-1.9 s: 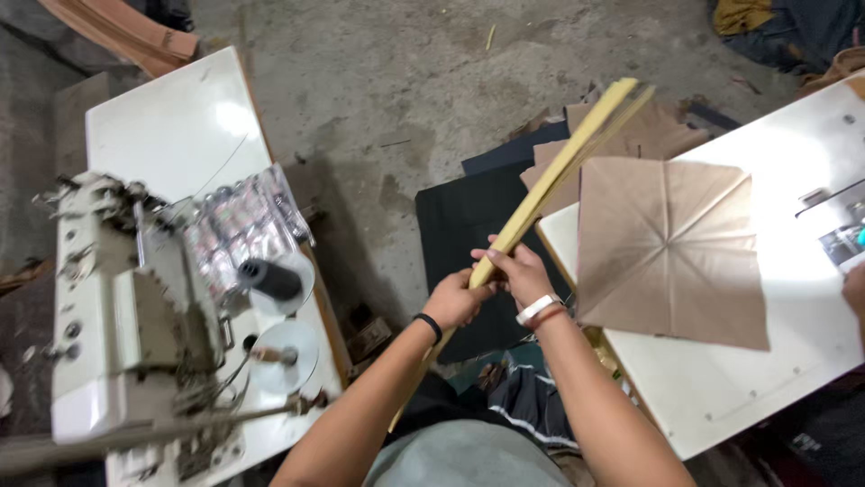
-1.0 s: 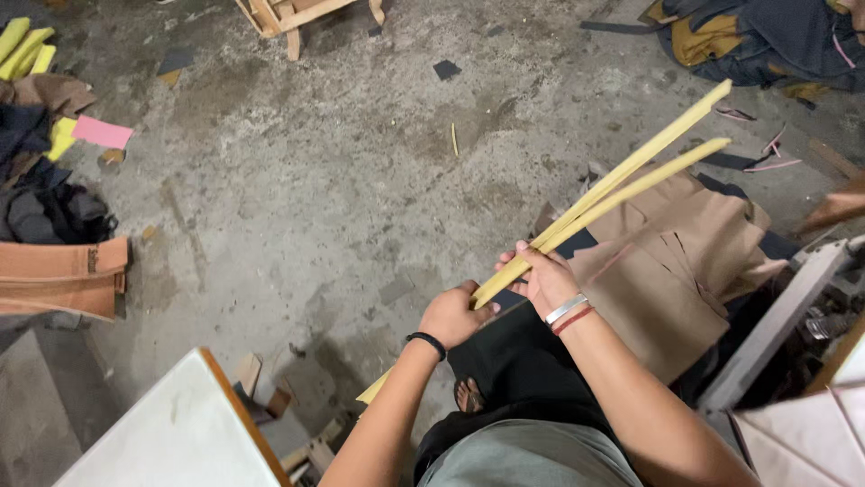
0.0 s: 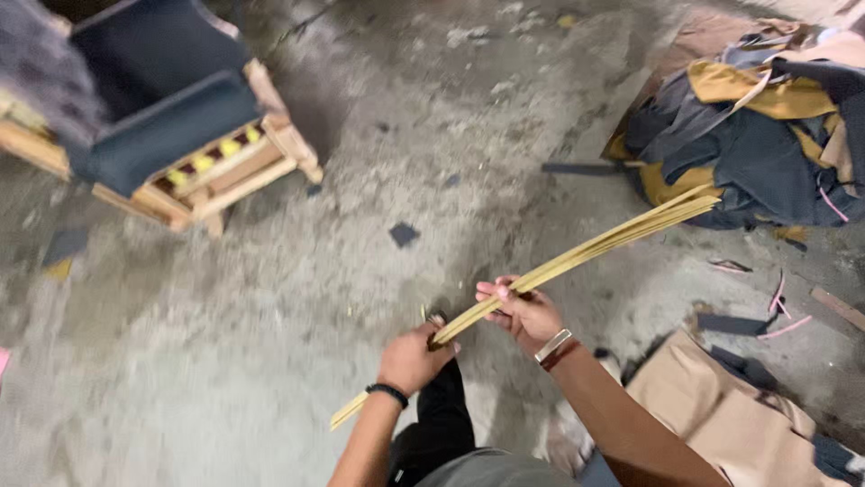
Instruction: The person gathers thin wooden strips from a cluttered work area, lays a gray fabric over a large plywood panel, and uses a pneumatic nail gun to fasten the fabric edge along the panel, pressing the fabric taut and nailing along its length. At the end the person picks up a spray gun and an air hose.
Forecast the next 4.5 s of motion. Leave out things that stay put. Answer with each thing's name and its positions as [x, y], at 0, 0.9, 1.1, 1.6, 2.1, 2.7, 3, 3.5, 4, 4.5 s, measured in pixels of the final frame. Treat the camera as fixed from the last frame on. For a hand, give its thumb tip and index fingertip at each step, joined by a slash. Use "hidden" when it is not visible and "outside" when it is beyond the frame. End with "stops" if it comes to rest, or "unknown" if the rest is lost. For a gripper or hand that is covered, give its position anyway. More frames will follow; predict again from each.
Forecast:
bundle of thin yellow strips: [520, 287] [603, 31] outside outside outside outside outside outside outside outside
left hand: [460, 347]/[440, 342] [567, 42]/[555, 57] [583, 4]/[571, 21] outside outside outside outside outside outside outside
right hand: [502, 288]/[498, 284] [649, 7]/[642, 12] outside outside outside outside outside outside outside outside

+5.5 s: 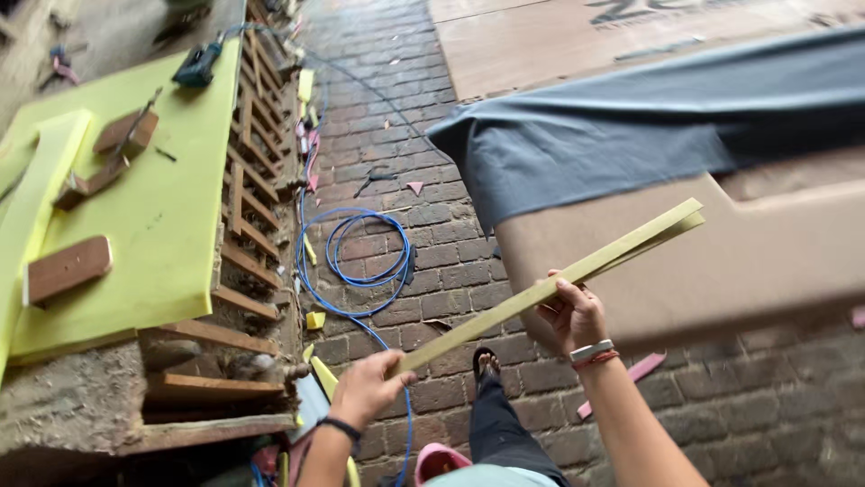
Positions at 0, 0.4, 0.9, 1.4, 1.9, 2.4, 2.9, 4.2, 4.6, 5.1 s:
bundle of thin yellow strips: [520, 303] [516, 116] [428, 32] outside outside outside [508, 21] [507, 37] [560, 37] [593, 28]
blue pneumatic staple gun: [197, 65] [197, 65] [197, 65] [193, 56] [236, 84] outside outside [439, 36] [461, 50] [464, 48]
left hand: [413, 377]/[403, 367] [431, 205]/[424, 202] [362, 123]/[359, 124] [230, 79]/[208, 73] [249, 91]/[240, 93] outside outside [521, 29]/[544, 37] [610, 33]/[610, 44] [639, 57]/[646, 65]
right hand: [561, 280]/[552, 271] [490, 165]/[484, 160] [430, 80]/[430, 78] [400, 30]/[402, 28] outside outside [519, 39]/[524, 45] [436, 34]/[431, 42] [465, 43]/[450, 51] [473, 38]/[454, 45]

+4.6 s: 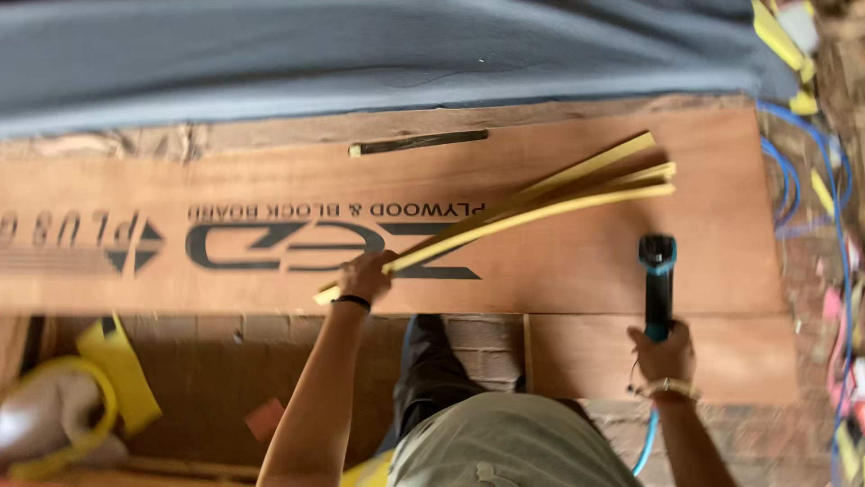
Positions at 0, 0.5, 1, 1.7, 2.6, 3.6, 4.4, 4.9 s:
bundle of thin yellow strips: [500, 219] [441, 225] [441, 225] [440, 246] [442, 236] [423, 252] [496, 280] [496, 280]
blue pneumatic staple gun: [657, 284] [634, 312] [636, 312] [658, 300] [655, 297] [643, 297] [616, 310] [616, 310]
dark flat metal blade with pale tip: [419, 142] [419, 142] [451, 181] [420, 31] stops
single thin yellow strip: hidden hidden hidden hidden hidden [404, 255] [514, 144] [541, 145]
left hand: [390, 271]/[395, 256] [376, 205]/[375, 184] [400, 179]/[406, 176] [514, 255]/[517, 243] [496, 248]/[494, 242] [485, 266]/[485, 263] [628, 146]/[639, 129] [671, 143]/[681, 131]
right hand: [632, 330]/[658, 326] [606, 356]/[640, 358] [601, 346]/[650, 323] [613, 312]/[660, 293] [605, 308]/[651, 291] [601, 305]/[648, 287] [690, 159]/[707, 142] [713, 144]/[732, 131]

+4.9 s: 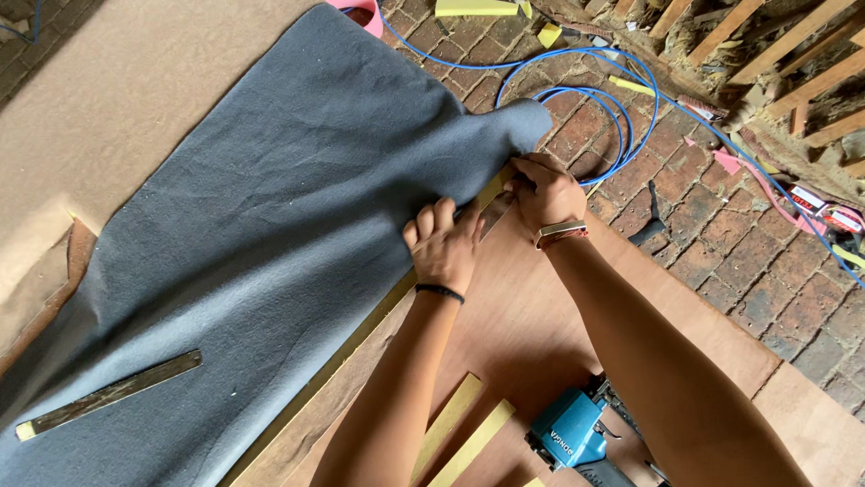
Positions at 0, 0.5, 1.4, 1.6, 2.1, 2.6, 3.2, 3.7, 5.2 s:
blue pneumatic staple gun: [588, 436] [588, 436] [588, 436] [588, 436] [577, 218] [555, 170] [535, 187] [495, 221] [401, 293]
single thin yellow strip: [368, 329] [378, 320] [376, 327] [381, 328] [380, 328] [364, 337] [342, 355] [347, 339] [354, 307]
left hand: [478, 218]/[475, 201] [491, 207]/[486, 192] [490, 211]/[490, 194] [495, 209]/[492, 195] [495, 209]/[494, 194] [491, 210]/[487, 195] [453, 244]/[453, 228] [407, 288]/[406, 271] [348, 336]/[343, 323]
right hand: [511, 182]/[515, 160] [514, 182]/[520, 153] [561, 339]/[570, 337] outside/[609, 449] [560, 236]/[572, 238] [545, 184]/[556, 198] [520, 206]/[531, 215] [492, 231]/[505, 243] [401, 305]/[415, 313]

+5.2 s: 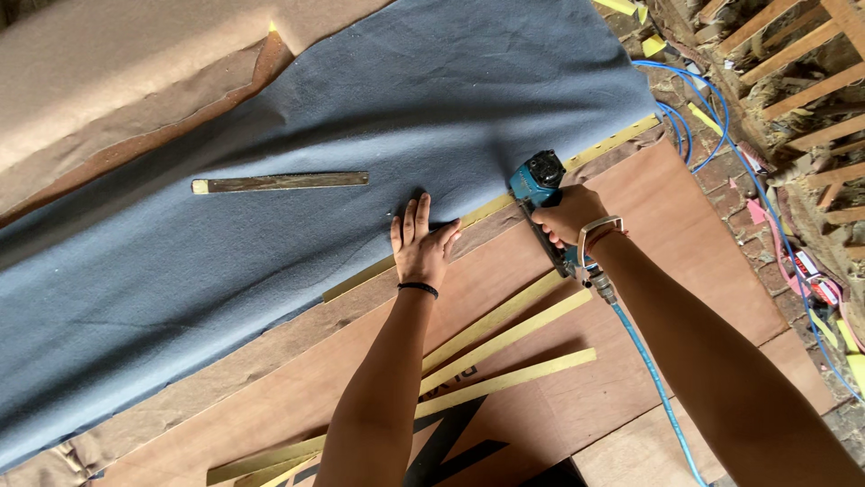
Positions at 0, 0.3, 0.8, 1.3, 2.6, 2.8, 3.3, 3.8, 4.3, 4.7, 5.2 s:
blue pneumatic staple gun: [547, 206] [526, 212] [482, 232] [458, 240] [373, 272] [369, 271] [344, 282] [347, 285] [508, 302] [514, 296] [516, 303]
left hand: [460, 233]/[458, 223] [429, 246]/[426, 234] [418, 246]/[414, 236] [373, 271]/[369, 257] [346, 275]/[341, 267] [345, 272]/[341, 264] [314, 267]/[319, 268] [311, 264]/[314, 267] [317, 277]/[314, 275] [359, 292]/[343, 278] [371, 291]/[364, 295]
right hand: [534, 217]/[541, 227] [515, 222]/[524, 233] [484, 236]/[493, 246] [458, 247]/[470, 257] [387, 271]/[402, 278] [383, 274]/[398, 280] [363, 280]/[380, 283] [361, 285]/[377, 290] [526, 304]/[500, 263] [527, 308]/[508, 267] [532, 321]/[515, 278]

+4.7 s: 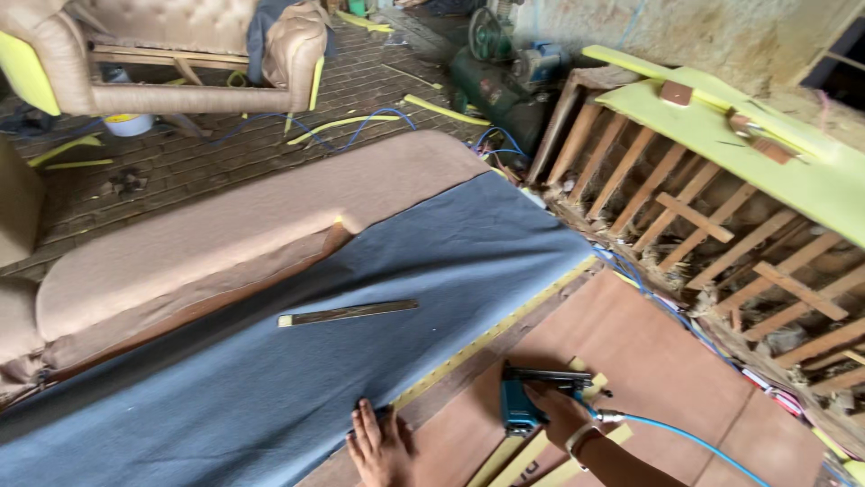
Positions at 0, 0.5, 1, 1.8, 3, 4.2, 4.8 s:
blue pneumatic staple gun: [538, 398] [542, 404] [546, 410] [512, 387] [506, 459] [506, 459] [482, 451]
single thin yellow strip: hidden hidden hidden [443, 475] outside outside outside
left hand: [403, 422]/[389, 409] [407, 430]/[402, 432] [420, 416]/[408, 439] outside outside [340, 456]/[347, 438] [352, 454]/[361, 432]
right hand: [548, 420]/[523, 383] [557, 428]/[532, 392] [564, 432]/[535, 399] [512, 409]/[495, 375] [446, 474]/[445, 451] [377, 433]/[377, 439] [470, 466]/[484, 423]

